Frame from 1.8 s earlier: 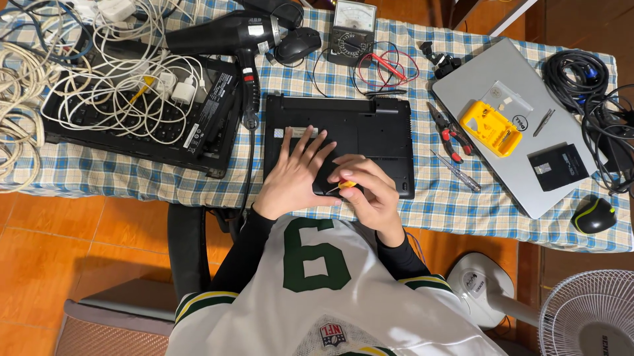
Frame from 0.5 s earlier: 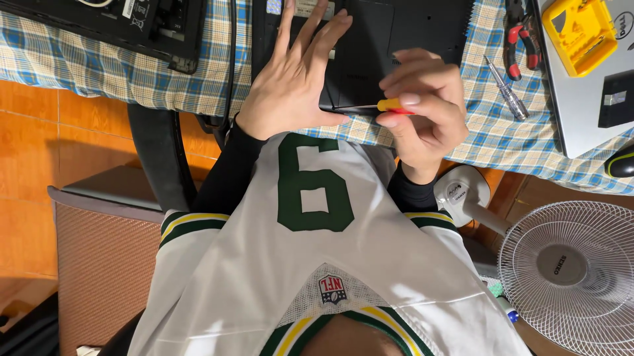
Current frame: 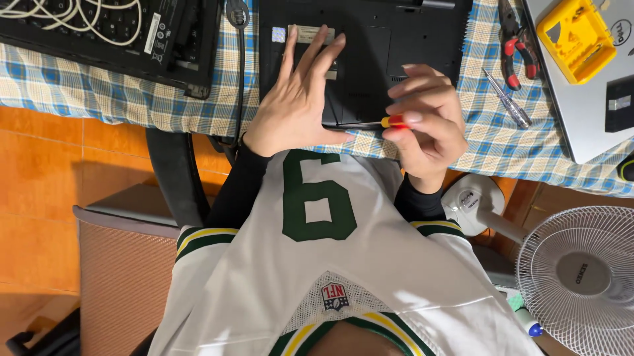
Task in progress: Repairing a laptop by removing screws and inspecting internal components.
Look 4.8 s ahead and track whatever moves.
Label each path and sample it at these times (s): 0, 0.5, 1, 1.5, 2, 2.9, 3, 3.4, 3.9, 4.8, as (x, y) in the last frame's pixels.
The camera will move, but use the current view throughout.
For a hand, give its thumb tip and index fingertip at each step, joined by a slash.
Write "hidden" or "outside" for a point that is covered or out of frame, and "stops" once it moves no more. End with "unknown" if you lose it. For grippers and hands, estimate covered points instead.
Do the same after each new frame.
yellow and red screwdriver: (381, 123) (390, 138) (385, 135) (388, 124) (379, 122) (389, 122) (393, 117) (402, 120) (400, 119) (396, 118)
black Samsung laptop: (361, 57) (361, 57) (365, 66) (374, 54) (365, 55) (374, 53) (375, 57) (361, 62) stops
left hand: (353, 138)/(333, 43) (307, 66)/(277, 16) (318, 64)/(286, 15) (311, 58)/(265, 21) (311, 51)/(265, 7) (311, 58)/(285, 12) (326, 60)/(315, 18) (374, 65)/(366, 18) (373, 73)/(365, 27) (359, 78)/(354, 30)
right hand: (381, 137)/(408, 113) (383, 156)/(411, 131) (382, 166)/(406, 148) (387, 156)/(402, 141) (374, 151)/(393, 137) (386, 148)/(401, 142) (389, 139)/(401, 137) (392, 145)/(401, 140) (386, 140)/(387, 123) (394, 125)/(407, 94)

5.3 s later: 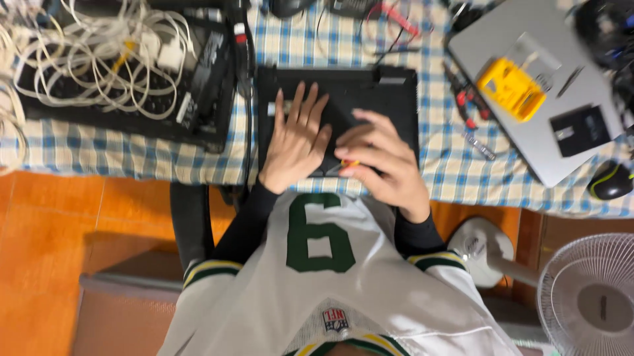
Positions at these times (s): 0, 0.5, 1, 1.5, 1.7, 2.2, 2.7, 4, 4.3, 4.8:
yellow and red screwdriver: (344, 165) (338, 170) (341, 170) (344, 163) (348, 167) (347, 167) (347, 169) (361, 161) (366, 157) (372, 158)
left hand: (327, 129)/(322, 98) (322, 127)/(323, 99) (328, 141)/(328, 111) (327, 187)/(328, 115) (329, 185)/(330, 119) (332, 180)/(330, 116) (333, 181)/(331, 117) (333, 179)/(333, 114) (330, 173)/(334, 110) (327, 157)/(334, 111)
right hand: (339, 177)/(340, 153) (332, 182)/(331, 160) (336, 178)/(333, 157) (346, 168)/(341, 149) (342, 182)/(347, 157) (344, 175)/(350, 152) (345, 175)/(349, 157) (362, 169)/(371, 140) (367, 163)/(382, 139) (373, 167)/(390, 144)

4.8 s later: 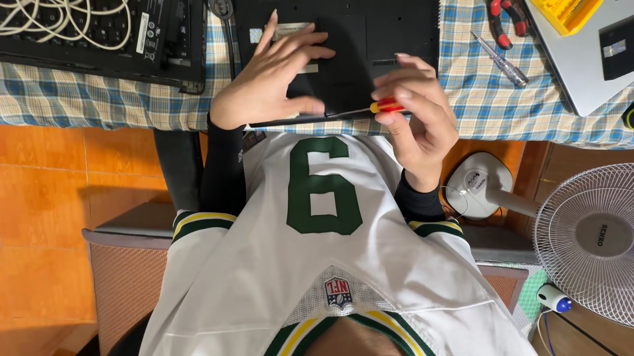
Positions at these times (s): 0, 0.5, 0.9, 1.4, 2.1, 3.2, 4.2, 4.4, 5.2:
yellow and red screwdriver: (372, 108) (364, 112) (364, 118) (365, 119) (365, 120) (362, 121) (366, 126) (365, 126) (368, 120)
left hand: (320, 112)/(328, 55) (319, 61)/(309, 33) (322, 65)/(310, 33) (323, 68)/(313, 34) (322, 68)/(315, 33) (323, 67)/(317, 32) (324, 66)/(318, 32) (324, 67)/(318, 32) (335, 78)/(317, 27)
right hand: (374, 119)/(396, 89) (363, 118)/(378, 85) (358, 130)/(378, 87) (365, 129)/(375, 96) (368, 128)/(376, 97) (363, 126)/(375, 98) (369, 133)/(381, 104) (361, 137)/(378, 105) (372, 126)/(385, 98)

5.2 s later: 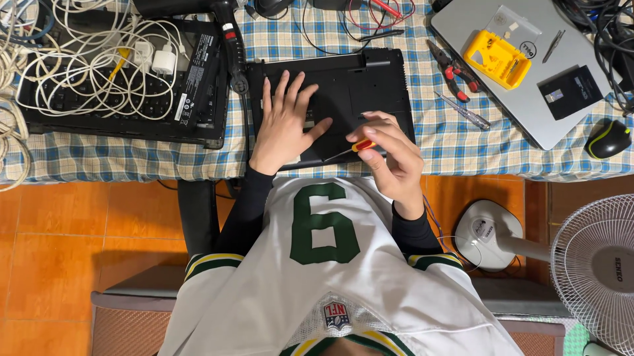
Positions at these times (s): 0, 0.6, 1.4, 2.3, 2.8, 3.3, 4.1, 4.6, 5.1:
left hand: (329, 123)/(311, 87) (328, 123)/(302, 78) (327, 124)/(302, 78) (328, 124)/(303, 79) (326, 123)/(304, 80) (322, 120)/(304, 81) (322, 120)/(303, 80) (310, 162)/(308, 96) (317, 306)/(316, 308)
right hand: (359, 154)/(364, 130) (353, 160)/(362, 128) (349, 163)/(356, 136) (353, 164)/(357, 135) (350, 165)/(356, 137) (350, 166)/(357, 139) (352, 160)/(359, 138) (352, 158)/(361, 133) (364, 152)/(368, 123)

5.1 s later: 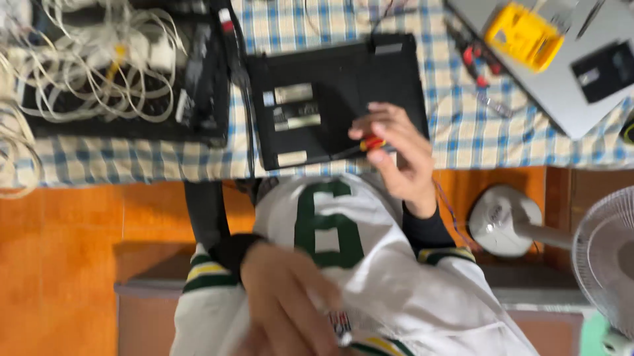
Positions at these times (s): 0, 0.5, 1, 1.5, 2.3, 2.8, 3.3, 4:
yellow and red screwdriver: (362, 146) (354, 152) (348, 151) (343, 155) stops
left hand: (322, 312)/(322, 313) outside (287, 350)/outside (305, 349)/(288, 351) (302, 355)/outside (319, 346)/outside outside outside
right hand: (368, 152)/(372, 121) (358, 158)/(357, 130) (347, 159)/(348, 130) (344, 160)/(346, 134) (346, 162)/(354, 130) (345, 162)/(353, 131) (344, 164)/(351, 131) (343, 167)/(351, 138)

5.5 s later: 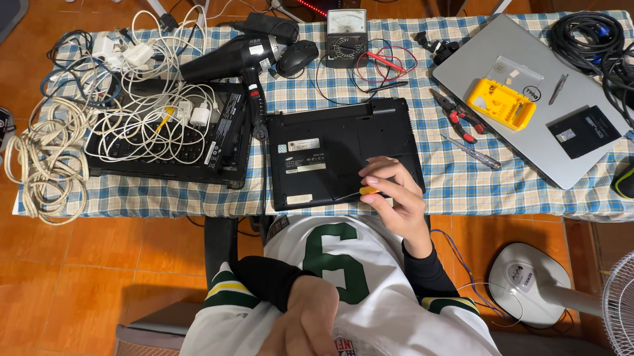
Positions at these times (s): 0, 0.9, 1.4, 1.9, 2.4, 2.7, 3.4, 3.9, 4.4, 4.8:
left hand: (311, 354)/outside outside (286, 341)/(270, 350) (304, 335)/(292, 344) (305, 346)/outside (308, 352)/outside (308, 354)/outside (299, 354)/outside outside (277, 176)/(250, 150)

